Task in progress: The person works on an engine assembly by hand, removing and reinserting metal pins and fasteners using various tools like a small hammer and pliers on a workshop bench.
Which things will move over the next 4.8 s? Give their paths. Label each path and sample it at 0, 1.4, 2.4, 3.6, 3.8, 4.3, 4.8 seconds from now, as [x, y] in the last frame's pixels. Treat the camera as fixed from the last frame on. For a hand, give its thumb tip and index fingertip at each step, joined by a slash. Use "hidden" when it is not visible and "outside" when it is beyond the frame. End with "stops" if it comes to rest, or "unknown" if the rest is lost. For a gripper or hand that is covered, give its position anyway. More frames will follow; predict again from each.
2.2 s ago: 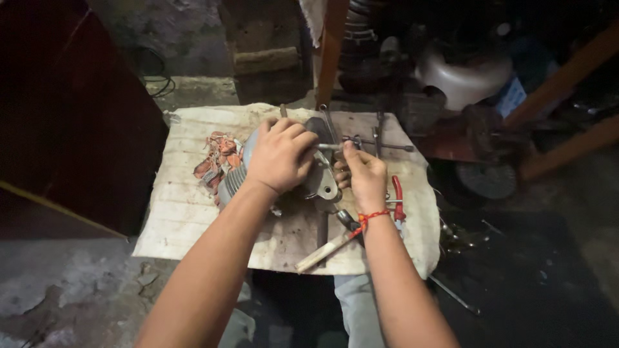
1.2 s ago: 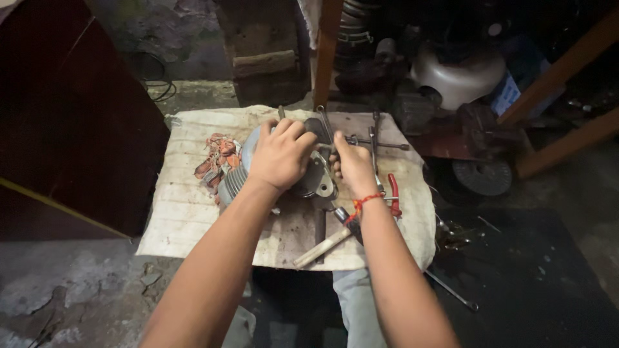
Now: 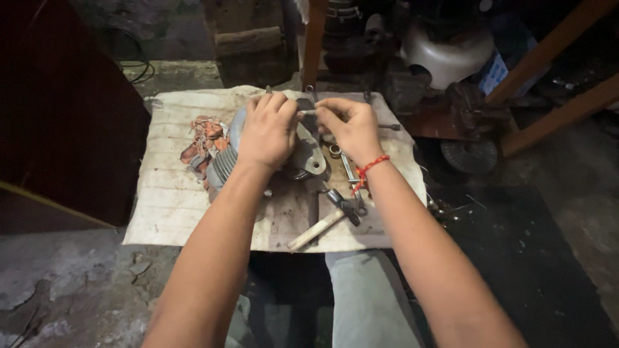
small metal nut: [320, 112] [324, 119] [335, 180] [333, 187] stops
small squeeze bottle with red nozzle: hidden hidden hidden [363, 129] [363, 107] [331, 95] [347, 93]
right hand: [321, 113]/[319, 111] [324, 121]/[323, 111] [340, 183]/[336, 177] [368, 122]/[374, 105] [362, 102]/[377, 83] [316, 93]/[330, 75] [335, 90]/[344, 74]

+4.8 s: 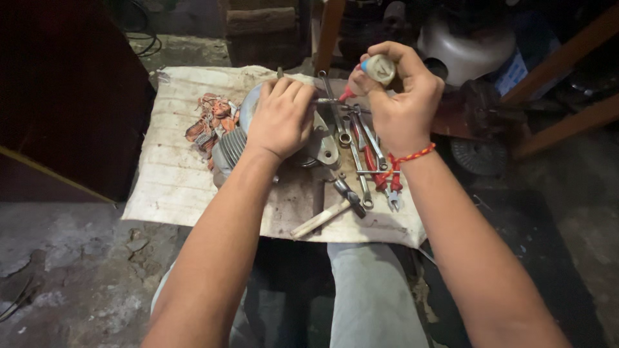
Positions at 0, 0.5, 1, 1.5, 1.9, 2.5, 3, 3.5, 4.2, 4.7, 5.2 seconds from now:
threaded metal pin: [325, 101] [325, 99] [326, 98] [327, 99] [326, 100] [327, 99] [326, 100] [328, 102] [333, 131] [326, 156] [334, 159]
small squeeze bottle with red nozzle: [368, 75] [370, 75] [383, 79] [343, 137] [337, 142] [389, 143] [361, 148] [373, 148] stops
left hand: [313, 110]/[311, 96] [313, 109]/[310, 95] [314, 107]/[310, 95] [314, 110]/[310, 95] [313, 110]/[309, 98] [314, 109]/[311, 93] [315, 109]/[311, 95] [314, 110]/[310, 95] [316, 136]/[326, 118] [311, 161]/[316, 146] [323, 165]/[324, 153]
right hand: [357, 70]/[369, 54] [357, 67]/[371, 49] [375, 70]/[394, 54] [332, 136]/[339, 121] [327, 140]/[334, 124] [394, 139]/[400, 132] [342, 173]/[341, 157] [351, 180]/[343, 170] [348, 175]/[346, 166] stops

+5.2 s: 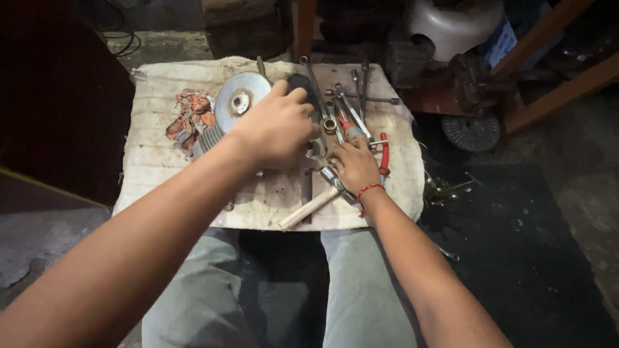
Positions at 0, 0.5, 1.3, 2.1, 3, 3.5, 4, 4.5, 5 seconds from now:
threaded metal pin: [311, 147] [311, 148] [310, 149] hidden [308, 100] [307, 98] [310, 91] stops
left hand: [300, 154]/[302, 142] [307, 157]/[302, 140] [300, 148]/[306, 141] [302, 156]/[305, 148] [293, 85]/[292, 80] [291, 81]/[285, 80] [292, 78]/[286, 81] [289, 78]/[285, 81] [288, 77]/[284, 80]
right hand: [333, 161]/[333, 156] [333, 162]/[332, 155] [334, 160]/[330, 154] [332, 161]/[332, 153] [333, 162]/[331, 154] [337, 137]/[340, 129] [335, 106]/[342, 87] [327, 110]/[332, 91] [325, 108]/[338, 103]

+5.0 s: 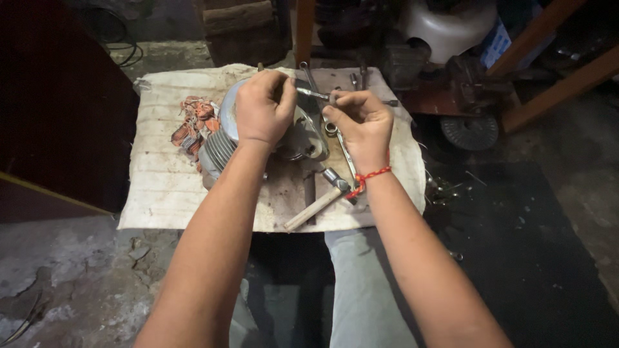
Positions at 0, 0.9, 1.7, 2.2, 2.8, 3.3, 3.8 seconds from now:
right hand: [328, 110]/[340, 105] [322, 96]/[329, 105] [332, 97]/[333, 82] [344, 86]/[334, 98] [341, 95]/[347, 71] [331, 102]/[350, 58] [360, 83]/[349, 90]

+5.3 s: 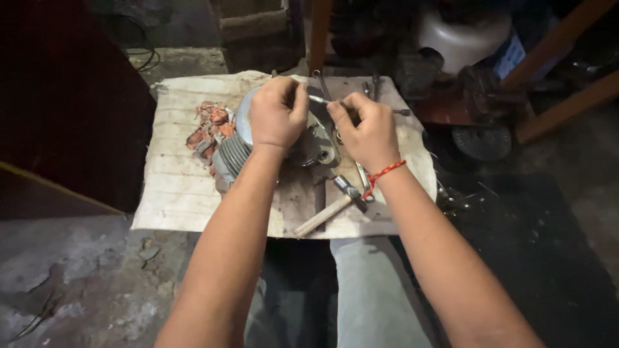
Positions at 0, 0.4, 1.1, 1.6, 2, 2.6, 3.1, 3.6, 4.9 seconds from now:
threaded metal pin: [317, 99] [316, 101] [320, 106] [318, 109] [317, 100] [316, 109] [316, 108] [316, 117] [315, 114]
small metal nut: [333, 104] [334, 106] [336, 105] [337, 105] [337, 101] [335, 108] [332, 114] [329, 124] [329, 120]
left hand: [302, 85]/[295, 92] [302, 86]/[295, 92] [310, 87]/[298, 99] [303, 84]/[299, 103] stops
right hand: [328, 106]/[339, 111] [328, 111]/[339, 104] [343, 101]/[342, 115] [338, 103]/[334, 103] [336, 105]/[337, 92] [337, 97]/[338, 115] [322, 123]/[331, 107] [330, 115]/[330, 132] [323, 127]/[335, 116]

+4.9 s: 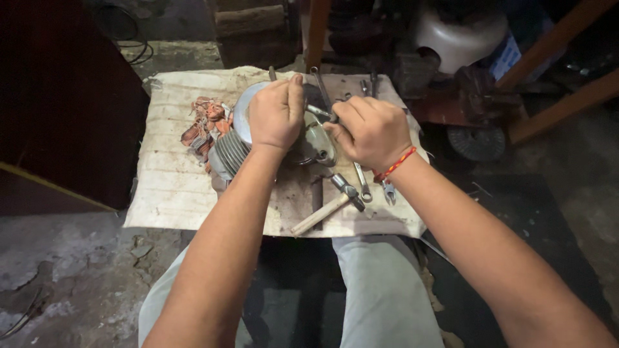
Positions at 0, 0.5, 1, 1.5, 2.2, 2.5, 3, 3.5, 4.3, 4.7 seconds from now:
right hand: [325, 124]/[338, 113] [330, 105]/[334, 127] [323, 121]/[337, 121] [323, 127]/[334, 110] [320, 125]/[334, 116] [327, 105]/[327, 132] [319, 129]/[338, 127] [314, 122]/[332, 119] [324, 101]/[328, 119] [322, 101]/[328, 115]

